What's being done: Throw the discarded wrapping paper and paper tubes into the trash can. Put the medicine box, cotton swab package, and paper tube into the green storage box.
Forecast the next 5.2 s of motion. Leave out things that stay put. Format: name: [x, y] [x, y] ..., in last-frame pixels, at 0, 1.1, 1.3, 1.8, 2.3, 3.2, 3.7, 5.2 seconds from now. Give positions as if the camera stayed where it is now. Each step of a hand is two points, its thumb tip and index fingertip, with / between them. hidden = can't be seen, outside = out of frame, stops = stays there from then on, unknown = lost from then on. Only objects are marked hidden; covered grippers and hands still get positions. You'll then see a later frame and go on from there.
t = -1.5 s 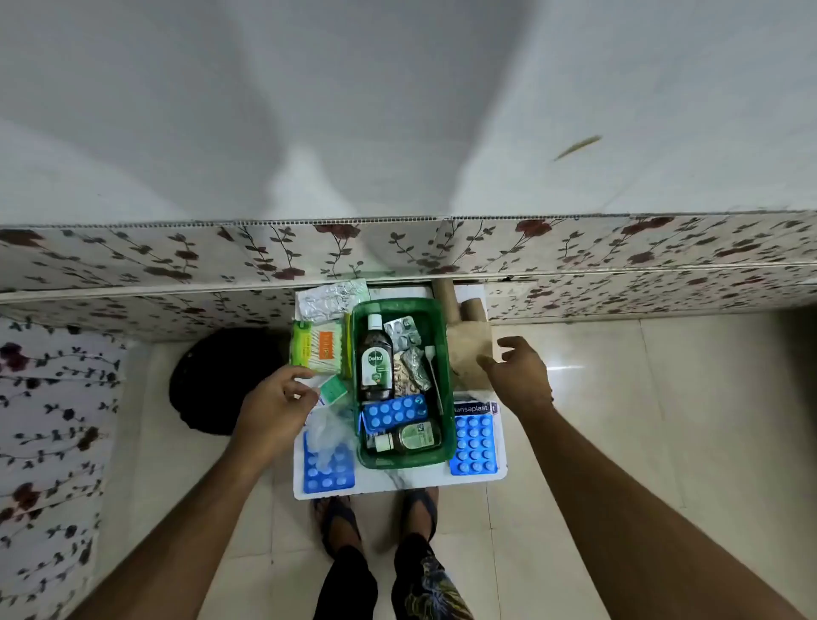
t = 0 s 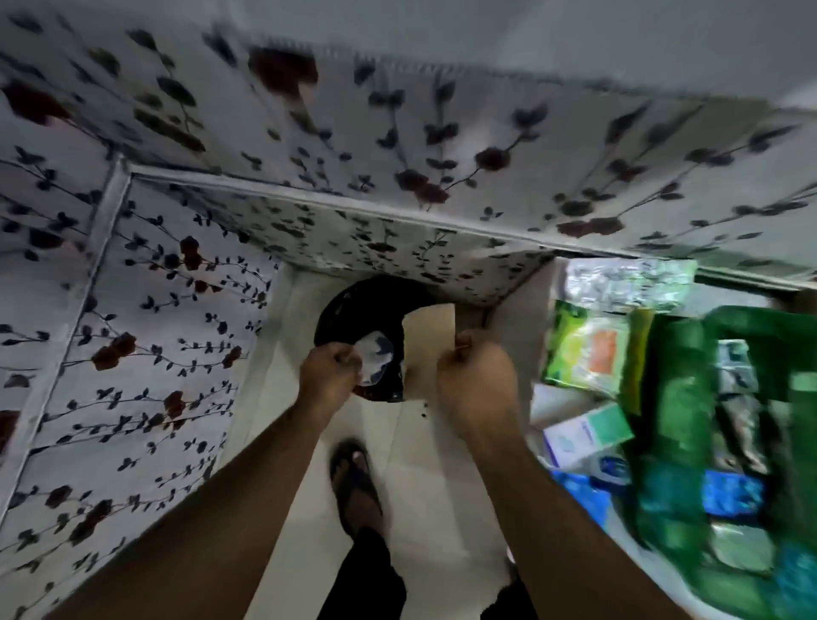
crumpled clear plastic wrapper: [373, 355] [371, 331] stops
piece of brown paper: [428, 348] [398, 337] stops
small green and white medicine box: [587, 435] [587, 435] [582, 431] [570, 424] [616, 429] [793, 382] [815, 385] [815, 385]
white ointment tube: hidden hidden outside outside outside outside [790, 369] outside
green cotton swab package: [596, 350] [596, 350] [596, 350] [596, 350] [596, 350] [596, 350] [600, 354] [778, 506]
left hand: [359, 363]/[357, 366] [371, 358]/[380, 353] [464, 387]/[475, 379] [556, 459]/[555, 415] [613, 464]/[602, 428] [796, 421]/[778, 390] [631, 357]/[659, 349] [808, 506]/[805, 450]
right hand: [443, 349]/[439, 347] [441, 349]/[447, 336] [603, 389]/[593, 363] outside outside outside [771, 403]/[775, 378] outside

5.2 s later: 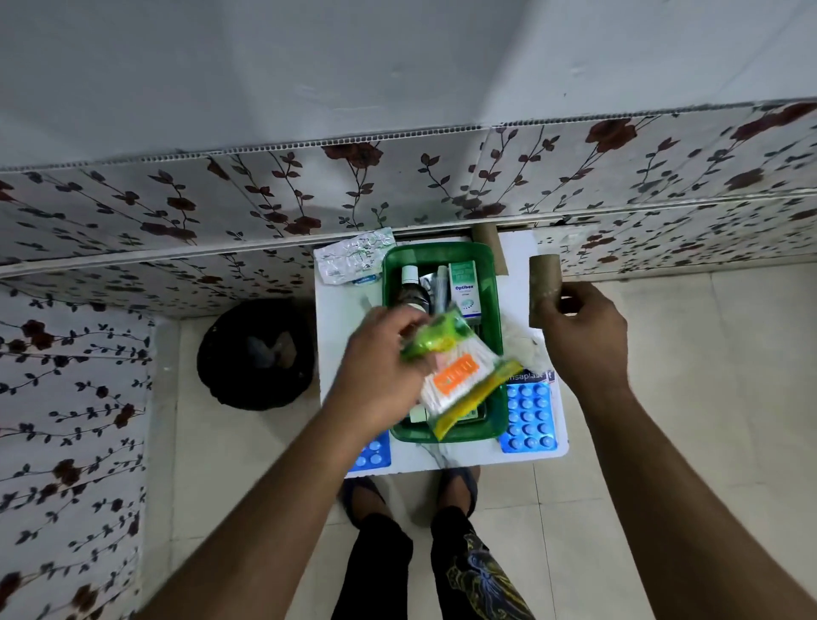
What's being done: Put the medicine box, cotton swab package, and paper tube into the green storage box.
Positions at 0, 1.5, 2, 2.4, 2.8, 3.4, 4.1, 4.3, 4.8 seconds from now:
green cotton swab package: [454, 371] [441, 401] stops
brown paper tube roll: [545, 289] [423, 285] [428, 288] stops
blue pill blister pack: [371, 453] [371, 453] [361, 435] [357, 433] [322, 431] [470, 367] [466, 383] stops
white gauze roll: [525, 349] [525, 349] [525, 349] [522, 343] [520, 343] [536, 311] [403, 306] [398, 309] [403, 303]
left hand: [442, 362]/[437, 328] [326, 334]/[342, 322] [366, 441]/[345, 404] [349, 431]/[333, 415] [308, 406]/[318, 392] [457, 346]/[459, 328] [322, 342]/[335, 332] [325, 349]/[341, 338] [383, 386]/[381, 364]
right hand: [550, 289]/[549, 290] [426, 296]/[434, 284] [540, 318]/[542, 308] [518, 339]/[527, 322] [521, 335]/[530, 331] [535, 300]/[547, 287] [410, 301]/[419, 282] [419, 311]/[410, 290] [509, 262]/[512, 255]

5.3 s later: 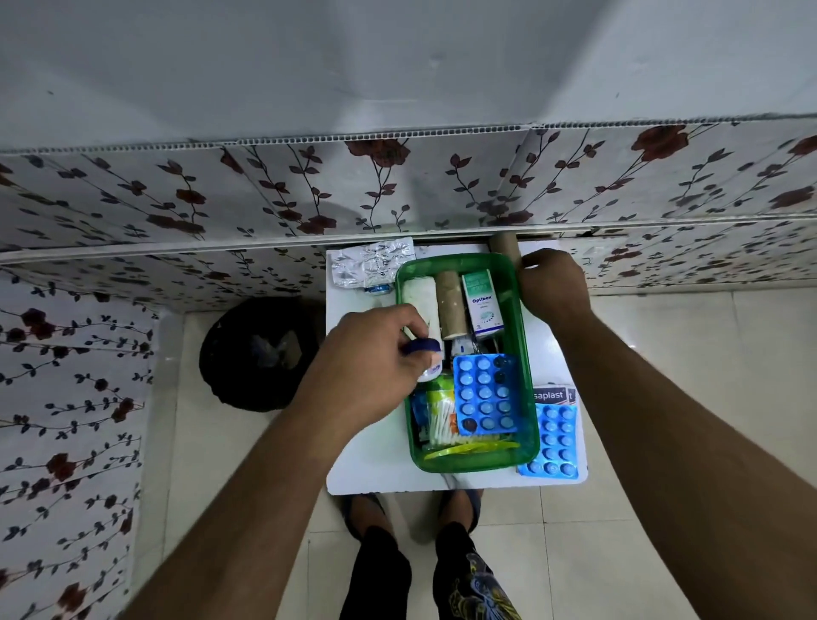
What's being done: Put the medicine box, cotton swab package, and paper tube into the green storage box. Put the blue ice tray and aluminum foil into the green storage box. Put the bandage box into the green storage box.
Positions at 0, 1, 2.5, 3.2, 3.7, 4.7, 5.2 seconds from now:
brown paper tube roll: [506, 248] [424, 317] hidden hidden [422, 316] stops
blue pill blister pack: [553, 441] [553, 441] [561, 445] [572, 441] [602, 340] [535, 304] [535, 304]
small jar with blue lid: [424, 357] [428, 412] stops
silver aluminum foil pill strips: [371, 263] [371, 263] [442, 329] [512, 319] [537, 347] stops
Hansaplast bandage box: [553, 395] [553, 395] [553, 395] [553, 395] [553, 395] [551, 429] [570, 424]
left hand: [440, 353]/[430, 341] [369, 342]/[358, 371] [392, 274]/[398, 248] [492, 357]/[484, 297] [371, 306]/[374, 285] [367, 338]/[380, 326] [353, 322]/[365, 305]
right hand: [516, 259]/[516, 270] [424, 287]/[441, 306] [550, 429]/[591, 405] [555, 427]/[581, 411] [565, 323]/[578, 299] [547, 422]/[583, 404] [579, 414]/[599, 405]

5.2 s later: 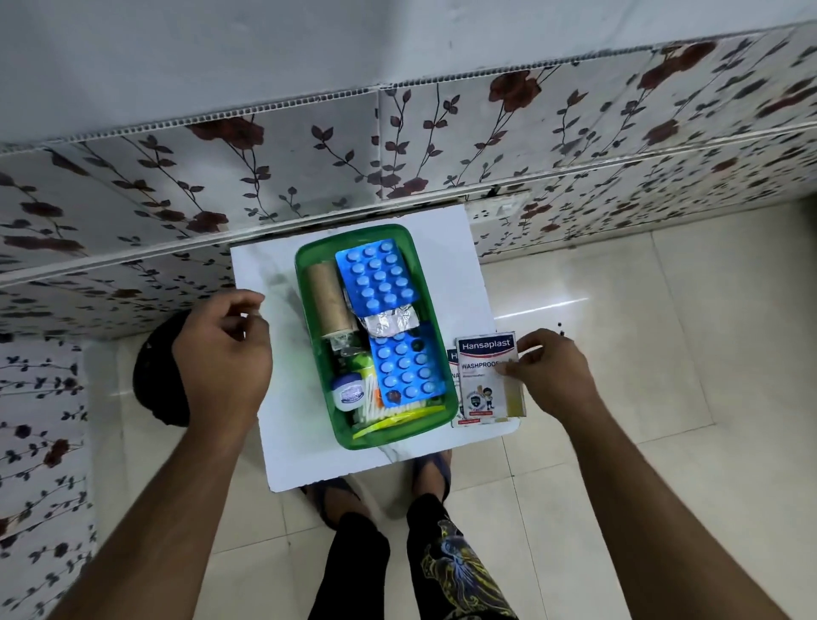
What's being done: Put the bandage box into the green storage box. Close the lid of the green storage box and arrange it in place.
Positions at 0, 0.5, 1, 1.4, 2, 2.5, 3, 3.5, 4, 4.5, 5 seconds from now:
Hansaplast bandage box: [490, 377] [413, 294] [387, 297] [381, 285] [371, 284] [371, 284] [371, 284] [371, 284] hidden hidden hidden
Hansaplast bandage box: [453, 381] [453, 381] [481, 378] [510, 343] [392, 377] [396, 376] [396, 376] [396, 376] hidden hidden hidden
green plastic storage box: [375, 336] [375, 336] [375, 336] [375, 336] [375, 336] [379, 336] [469, 335] [414, 339] [412, 328] stops
green lid with yellow label: hidden hidden hidden hidden hidden hidden [373, 344] [234, 362] [341, 329] [359, 333] [373, 329]
left hand: [252, 315]/[262, 296] [377, 280]/[376, 268] [370, 285]/[346, 250] [397, 329]/[371, 264] [289, 345]/[291, 316] [300, 355]/[300, 342] [346, 349]/[333, 360] [223, 334]/[211, 368] [398, 296]/[370, 319] [306, 279]/[288, 270] [316, 289]/[326, 264]
right hand: [500, 366]/[517, 354] [505, 305]/[509, 306] [482, 366]/[498, 345] [536, 314]/[541, 302] [405, 355]/[410, 326] [434, 334]/[433, 324] [534, 347]/[527, 352] [476, 345]/[471, 350] [448, 323]/[432, 320] [434, 293]/[429, 288] [414, 285]/[426, 263]

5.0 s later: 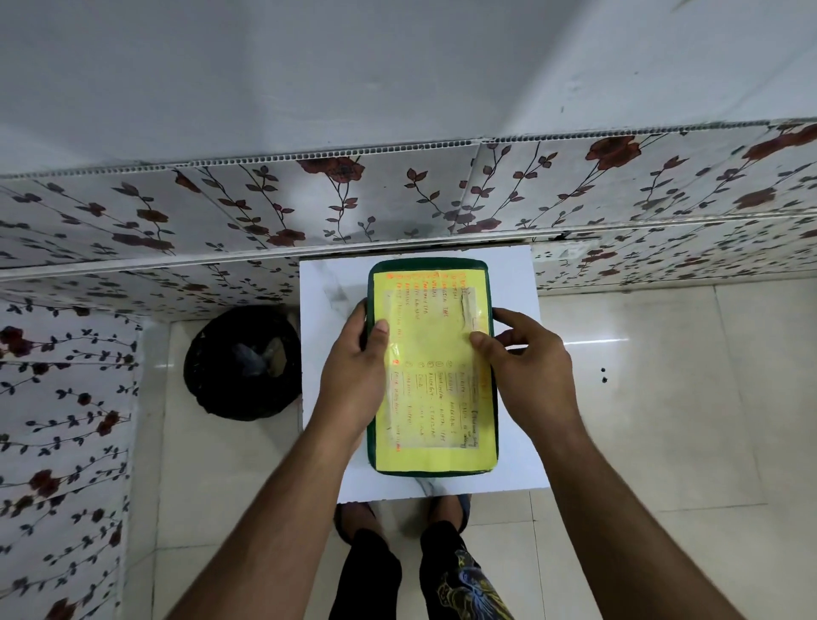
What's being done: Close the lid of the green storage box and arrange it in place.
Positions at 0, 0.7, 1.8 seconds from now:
left hand: [382, 319]/[394, 296] [382, 253]/[399, 266] [402, 422]/[393, 409]
right hand: [478, 327]/[490, 305] [478, 257]/[457, 285] [457, 426]/[469, 384]

